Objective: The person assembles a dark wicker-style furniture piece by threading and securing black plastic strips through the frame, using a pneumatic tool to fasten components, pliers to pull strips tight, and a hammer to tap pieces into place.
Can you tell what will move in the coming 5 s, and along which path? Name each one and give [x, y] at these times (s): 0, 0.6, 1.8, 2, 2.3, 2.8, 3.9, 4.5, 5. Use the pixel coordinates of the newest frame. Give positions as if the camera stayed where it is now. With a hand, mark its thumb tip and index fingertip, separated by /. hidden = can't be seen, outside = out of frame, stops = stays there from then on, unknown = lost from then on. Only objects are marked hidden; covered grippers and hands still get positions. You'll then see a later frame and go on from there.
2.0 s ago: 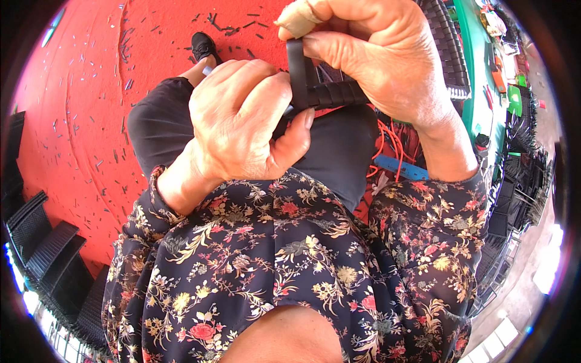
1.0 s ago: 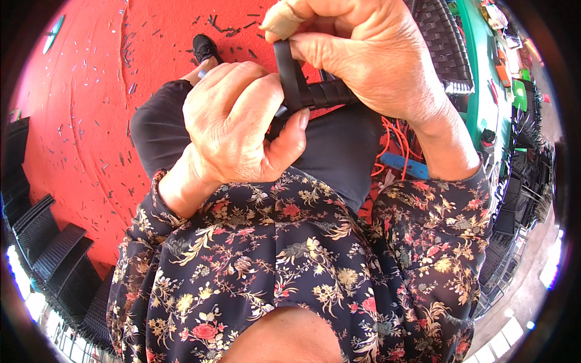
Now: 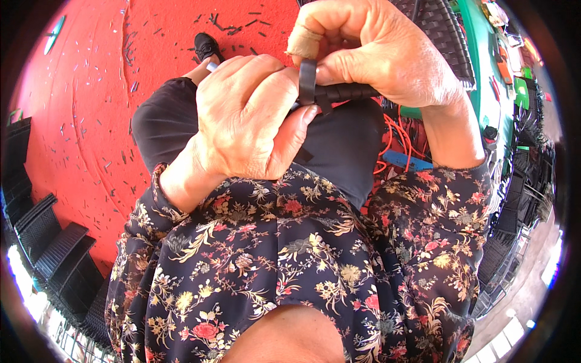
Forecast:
dark wicker chair frame: [434, 41] [387, 44] [377, 69] [386, 64] [392, 39] [379, 45] [367, 52] [366, 52] [362, 59]
black plastic weaving strip: [307, 80] [327, 101] [326, 109] [344, 105] [335, 83] [335, 67] [345, 80] [338, 79] [344, 82]
left hand: [306, 109]/[297, 82] [297, 92]/[290, 71] [295, 82]/[307, 63] [300, 75]/[313, 59] [298, 70]/[309, 60] [305, 70]/[319, 54] [307, 69]/[319, 55] [311, 73]/[318, 55] [310, 73]/[320, 56]
right hand: [316, 76]/[299, 67] [342, 124]/[356, 118] [324, 130]/[332, 140] [357, 131]/[347, 117] [337, 104]/[354, 41] [335, 79]/[347, 67] [346, 89]/[354, 74] [344, 84]/[353, 73] [346, 88]/[353, 83]

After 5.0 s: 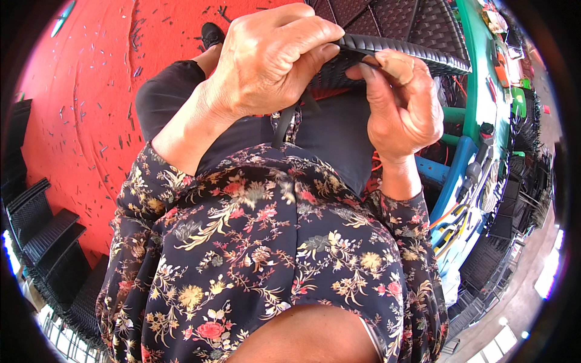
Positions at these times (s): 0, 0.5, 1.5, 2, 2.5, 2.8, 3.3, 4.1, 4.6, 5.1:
dark wicker chair frame: [383, 34] [383, 36] [331, 47] [328, 49] [331, 50] [331, 47] [329, 45] [331, 50] [327, 51] [332, 50]
black plastic weaving strip: [363, 58] [357, 52] [333, 8] [340, 9] [341, 9] [347, 8] [348, 7] [346, 16] [338, 22] [344, 15]
left hand: [332, 46]/[346, 27] [328, 43]/[339, 28] [312, 8]/[315, 3] [319, 10]/[321, 4] [323, 7]/[327, 2] [325, 7]/[328, 2] [318, 7]/[323, 1] [299, 16]/outside [293, 15]/outside [301, 17]/outside
right hand: [364, 66]/[373, 59] [357, 61]/[369, 62] [346, 13]/[349, 12] [349, 13]/[353, 7] [362, 20]/[355, 17] [364, 14]/[367, 11] [359, 17]/[363, 10] [354, 23]/[358, 15] [338, 29]/[349, 17] [348, 24]/[365, 20]

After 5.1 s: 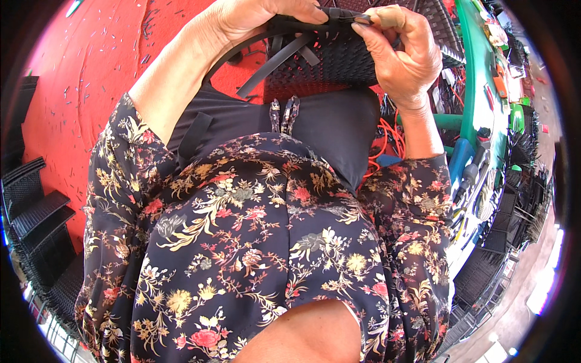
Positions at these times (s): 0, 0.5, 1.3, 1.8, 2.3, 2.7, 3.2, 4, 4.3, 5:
dark wicker chair frame: [340, 54] [339, 57] [339, 61] [337, 61] [349, 63] [349, 61] [347, 60] [343, 57] stops
black plastic weaving strip: [356, 18] [352, 22] [354, 25] [358, 30] [361, 27] [348, 18] [342, 15] [339, 13] [347, 13] [349, 21]
left hand: [313, 18]/outside [310, 17]/outside [302, 18]/[326, 1] [315, 20]/[330, 0] [318, 39]/[321, 1] [300, 41]/[320, 24] [294, 60]/[310, 31] [298, 48]/[317, 22] [297, 46]/[320, 21] [300, 48]/[322, 23]
right hand: [359, 27]/[377, 23] [357, 24]/[370, 23] [353, 32]/[366, 21] [354, 34]/[362, 24] [365, 40]/[367, 12] [358, 33]/[359, 3] [348, 22]/[358, 0] [341, 17]/outside [348, 20]/outside [354, 25]/[344, 5]

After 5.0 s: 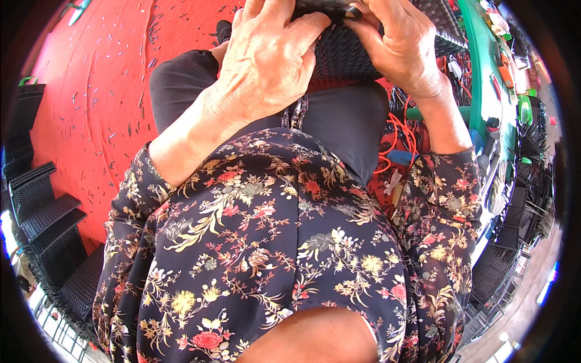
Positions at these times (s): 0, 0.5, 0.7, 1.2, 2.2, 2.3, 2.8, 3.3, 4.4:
dark wicker chair frame: [345, 50] [345, 45] [344, 43] [340, 45] [351, 42] [352, 41] [357, 41] [392, 5] [391, 5]
black plastic weaving strip: [350, 12] [356, 10] [359, 13] [359, 17] [367, 24] [369, 24] [369, 19] [381, 25] [370, 27]
left hand: [303, 43]/[323, 16] [303, 40]/[324, 15] [305, 44]/[326, 16] [301, 42]/[323, 18] [313, 42]/[335, 22] [314, 44]/[337, 23] [316, 47]/[337, 23] [333, 44]/[353, 22] [332, 58]/[349, 30]
right hand: [356, 17]/outside [358, 17]/[367, 5] [363, 13]/[370, 6] [362, 21]/[365, 9] [361, 37]/[363, 7] [367, 35]/[368, 12] [377, 24]/[384, 6] [374, 32]/[396, 29] [366, 31]/[376, 23]

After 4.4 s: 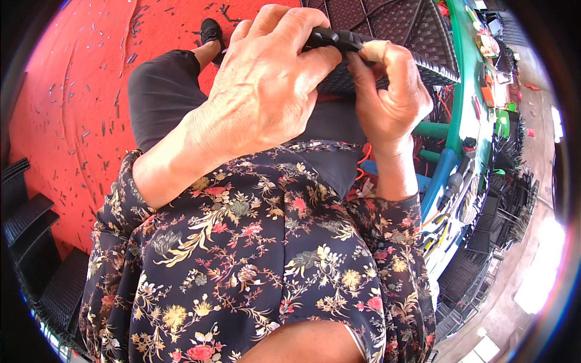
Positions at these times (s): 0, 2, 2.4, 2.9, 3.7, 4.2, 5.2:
dark wicker chair frame: [383, 33] [376, 51] [373, 71] [380, 78] [380, 85] [386, 89] [415, 66]
black plastic weaving strip: [356, 51] [327, 91] [344, 159] [354, 178] [357, 199] [340, 122] [359, 86]
left hand: [312, 83]/[334, 55] [329, 103]/[344, 109] [334, 131]/[337, 131] [326, 152]/[326, 146] [336, 159]/[340, 149] [324, 124]/[331, 118] [322, 86]/[331, 92]
right hand: [352, 54]/[363, 48] [344, 106]/[345, 69] [339, 142]/[355, 113] [350, 188]/[375, 119] [355, 168]/[382, 132] [348, 168]/[370, 127] [359, 107]/[354, 29]

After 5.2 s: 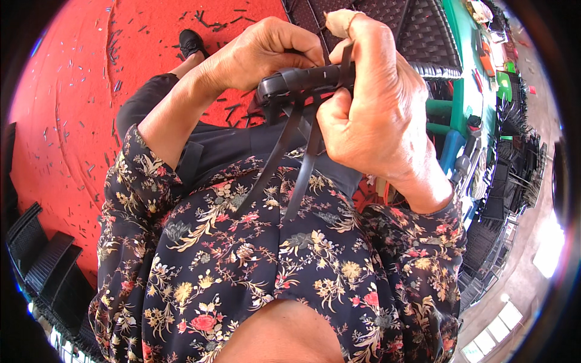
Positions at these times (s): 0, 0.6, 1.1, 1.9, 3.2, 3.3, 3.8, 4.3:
dark wicker chair frame: [399, 41] [379, 23] [372, 62] [383, 82] [373, 37] [373, 36] [384, 17] [388, 15]
black plastic weaving strip: [346, 65] [335, 81] [392, 191] [416, 254] [381, 133] [365, 123] [310, 64] [287, 39]
left hand: [312, 68]/[323, 73] [320, 80]/[318, 80] [329, 130]/[329, 121] [363, 174]/[348, 160] [336, 106]/[336, 113] [320, 101]/[321, 105] [236, 94]/[239, 92] [293, 110]/[308, 94]
right hand: [346, 85]/[327, 13] [360, 85]/[348, 45] [352, 172]/[365, 130] [423, 180]/[399, 160] [355, 101]/[352, 102] [342, 91]/[347, 96] [323, 80]/[313, 54] [292, 48]/[296, 39]

